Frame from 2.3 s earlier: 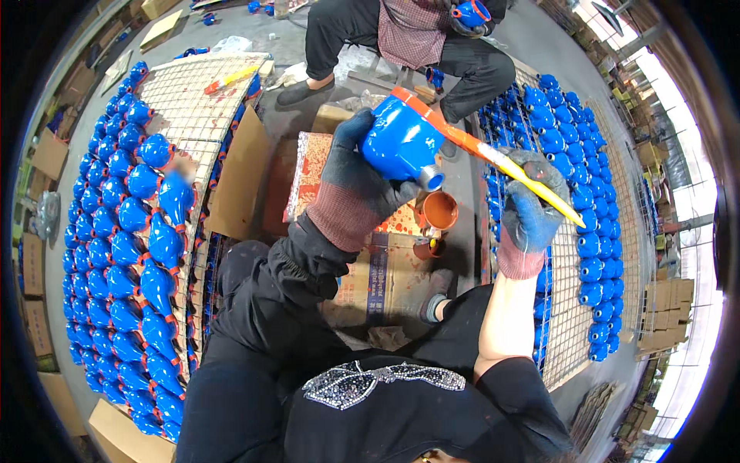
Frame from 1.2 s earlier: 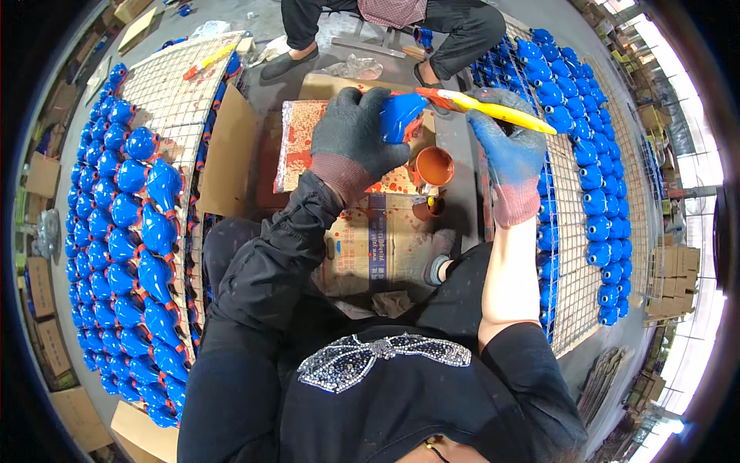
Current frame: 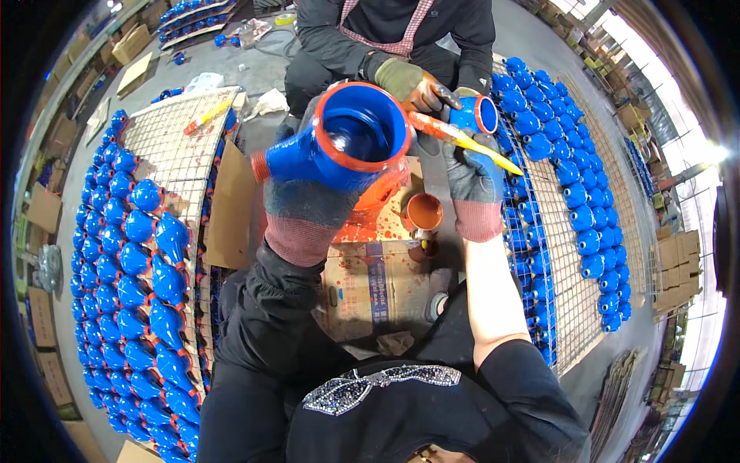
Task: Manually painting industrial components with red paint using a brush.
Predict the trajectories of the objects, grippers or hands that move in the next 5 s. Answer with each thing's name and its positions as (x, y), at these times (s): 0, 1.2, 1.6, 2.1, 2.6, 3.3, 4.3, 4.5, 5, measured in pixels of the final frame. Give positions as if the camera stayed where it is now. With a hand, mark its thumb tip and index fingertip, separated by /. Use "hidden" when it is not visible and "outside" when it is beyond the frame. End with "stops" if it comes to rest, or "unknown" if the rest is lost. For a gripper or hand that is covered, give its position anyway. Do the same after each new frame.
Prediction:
yellow-handled paintbrush: (465, 141) (443, 188) (422, 182) (421, 189) (414, 190) (399, 178) (440, 181) (467, 174) (456, 178)
blue metal meter housing: (341, 141) (337, 159) (336, 155) (328, 158) (306, 165) (289, 163) (335, 173) (355, 181) (387, 201)
left hand: (351, 143)/(363, 109) (338, 143)/(325, 132) (334, 142)/(331, 133) (327, 148)/(316, 133) (309, 166)/(283, 144) (289, 159)/(263, 146) (330, 156)/(336, 143) (372, 181)/(341, 152) (389, 225)/(391, 179)
right hand: (471, 153)/(477, 137) (437, 195)/(438, 183) (422, 190)/(418, 173) (416, 197)/(411, 178) (421, 202)/(411, 181) (406, 194)/(394, 169) (439, 189)/(438, 176) (457, 184)/(467, 168) (446, 185)/(452, 169)

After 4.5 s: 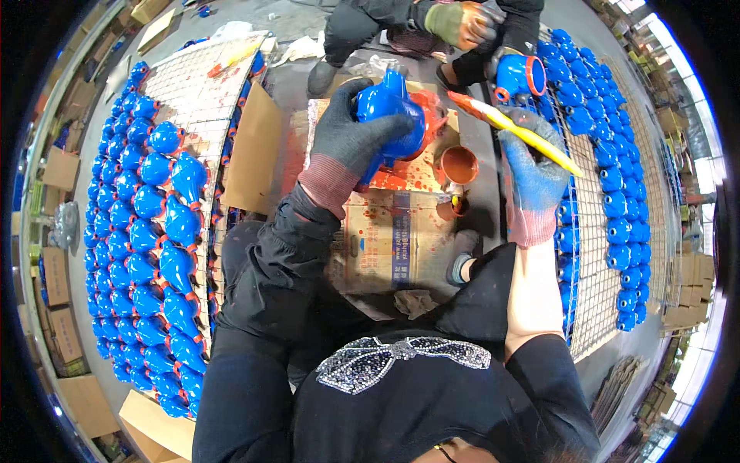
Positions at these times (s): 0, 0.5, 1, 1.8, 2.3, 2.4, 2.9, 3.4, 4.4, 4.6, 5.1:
yellow-handled paintbrush: (511, 127) (500, 130) (519, 129) (502, 117) (483, 144) (476, 148) (456, 165) (527, 115) (474, 154) (484, 166) (452, 208)
blue metal meter housing: (388, 120) (423, 146) (431, 144) (429, 156) (409, 113) (413, 114) (405, 108) (407, 103) (385, 97) (384, 94) (379, 79)
left hand: (408, 120)/(375, 90) (422, 172)/(429, 123) (445, 152)/(429, 108) (381, 109)/(438, 117) (425, 119)/(390, 80) (430, 124)/(392, 82) (425, 117)/(383, 78) (425, 107)/(384, 76) (362, 71)/(376, 66) (363, 67)/(378, 62) (356, 58)/(368, 50)
right hand: (499, 136)/(512, 121) (488, 136)/(496, 119) (516, 142)/(528, 124) (504, 133)/(511, 113) (476, 149)/(478, 107) (468, 158)/(465, 113) (453, 175)/(444, 135) (513, 120)/(529, 104) (469, 162)/(474, 148) (473, 177)/(479, 167) (446, 213)/(439, 194)

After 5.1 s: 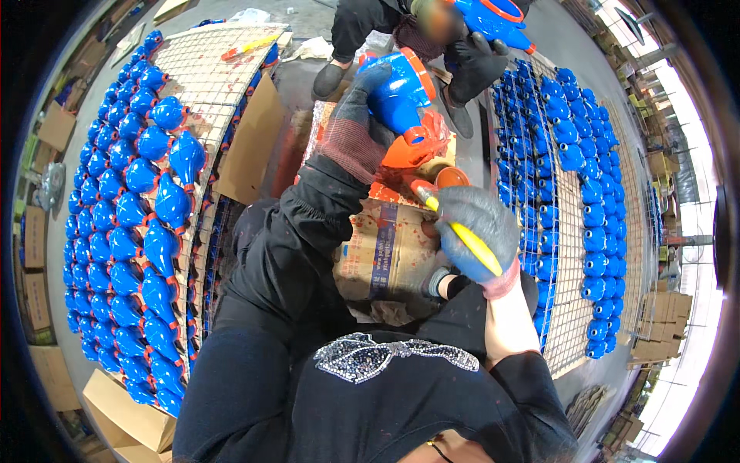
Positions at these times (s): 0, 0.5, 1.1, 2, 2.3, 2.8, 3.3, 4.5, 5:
yellow-handled paintbrush: (451, 223) (456, 174) (423, 170) (469, 149) (465, 156) (479, 165) (485, 168) (452, 165) (454, 152)
blue metal meter housing: (399, 94) (423, 100) (412, 98) (439, 90) (452, 99) (450, 116) (452, 121) (221, 396) (261, 390)
left hand: (383, 70)/(392, 64) (429, 93)/(409, 73) (425, 95)/(391, 74) (431, 101)/(428, 53) (443, 114)/(434, 63) (436, 109)/(452, 85) (436, 105)/(458, 88) (206, 413)/(201, 376) (250, 399)/(251, 392)
right hand: (444, 228)/(442, 209) (447, 185)/(451, 142) (436, 186)/(437, 145) (458, 142)/(454, 126) (442, 142)/(444, 126) (459, 150)/(454, 139) (467, 157)/(463, 140) (445, 172)/(437, 152) (437, 159)/(431, 139)

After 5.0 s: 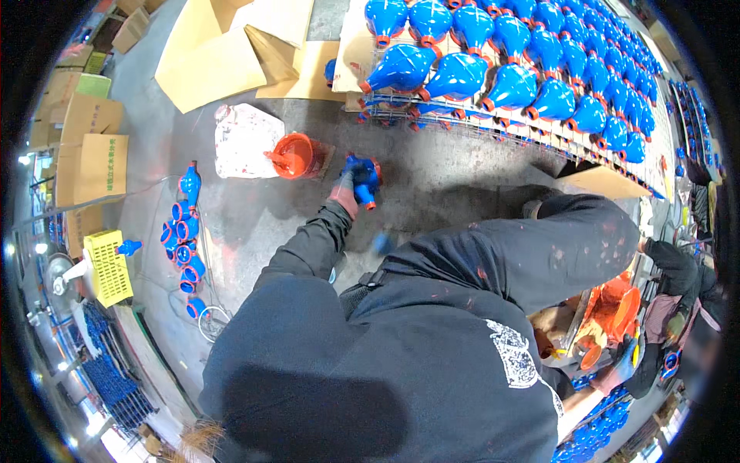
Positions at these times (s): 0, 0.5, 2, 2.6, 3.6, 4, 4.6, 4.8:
yellow-handled paintbrush: (635, 345) (634, 353) (635, 386) (618, 414) (624, 400) (623, 399) (622, 408) (619, 414)
blue metal meter housing: (364, 179) (292, 99) hidden hidden hidden hidden hidden hidden
blue metal meter housing: (671, 363) (671, 363) (671, 363) (671, 363) (621, 362) (620, 363) (623, 370) (623, 377)
left hand: (351, 165)/(356, 165) (307, 80)/(302, 79) (588, 21)/(590, 25) (659, 266)/(657, 271) (620, 347)/(621, 352) (614, 355)/(622, 355) (618, 364)/(627, 365) (623, 372)/(632, 369)
right hand: (634, 337)/(638, 329) (634, 367)/(634, 358) (634, 376)/(646, 371) (618, 400)/(624, 405) (627, 384)/(631, 388) (626, 382)/(630, 388) (625, 392)/(629, 397) (623, 398)/(626, 404)

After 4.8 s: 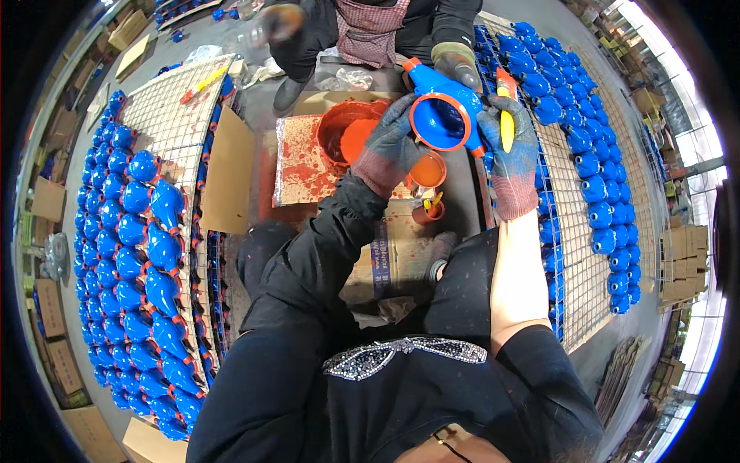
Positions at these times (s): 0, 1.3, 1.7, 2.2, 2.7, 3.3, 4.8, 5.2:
yellow-handled paintbrush: (506, 116) (501, 122) (479, 127) (455, 132) (451, 133) (452, 146) (431, 141) (429, 144)
blue metal meter housing: (444, 110) (369, 87) (352, 79) (349, 83) (354, 91) (354, 88) (150, 146) (143, 151)
left hand: (429, 130)/(427, 102) (327, 66)/(363, 49) (350, 84)/(320, 41) (336, 80)/(332, 44) (337, 86)/(345, 50) (344, 94)/(339, 48) (158, 132)/(138, 134) (147, 131)/(133, 140)
right hand: (476, 118)/(488, 101) (483, 119)/(487, 108) (453, 131)/(459, 117) (431, 137)/(434, 125) (425, 147)/(426, 131) (426, 169)/(423, 153) (413, 169)/(407, 158) (414, 170)/(412, 160)

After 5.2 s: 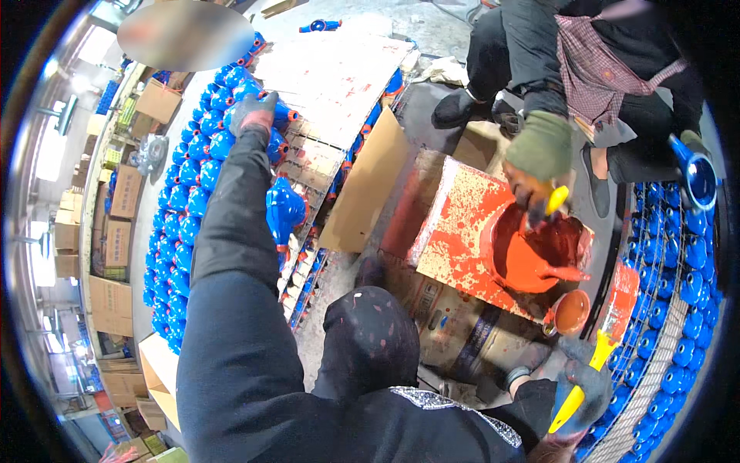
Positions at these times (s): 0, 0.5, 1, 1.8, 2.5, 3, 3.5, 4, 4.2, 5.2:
yellow-handled paintbrush: (597, 359) (617, 388) (649, 417) (643, 436) (663, 332) (547, 233) (557, 278) (657, 382) (652, 379) (636, 334)
blue metal meter housing: hidden hidden (642, 416) (636, 424) (550, 343) (439, 213) (498, 216) (572, 335) (575, 323) (515, 326)
left hand: (275, 99)/(256, 101) (480, 303)/(494, 285) (545, 354)/(553, 346) (550, 361)/(561, 347) (533, 288)/(592, 331) (337, 152)/(488, 140) (443, 194)/(499, 164) (543, 342)/(594, 326) (545, 335)/(598, 316) (453, 274)/(562, 293)
right hand: (567, 368)/(573, 372) (589, 400)/(602, 391) (647, 406)/(654, 403) (637, 432)/(644, 429) (645, 325)/(660, 298) (533, 244)/(540, 230) (549, 281)/(553, 268) (642, 387)/(675, 368) (636, 378)/(667, 363) (631, 362)/(653, 346)

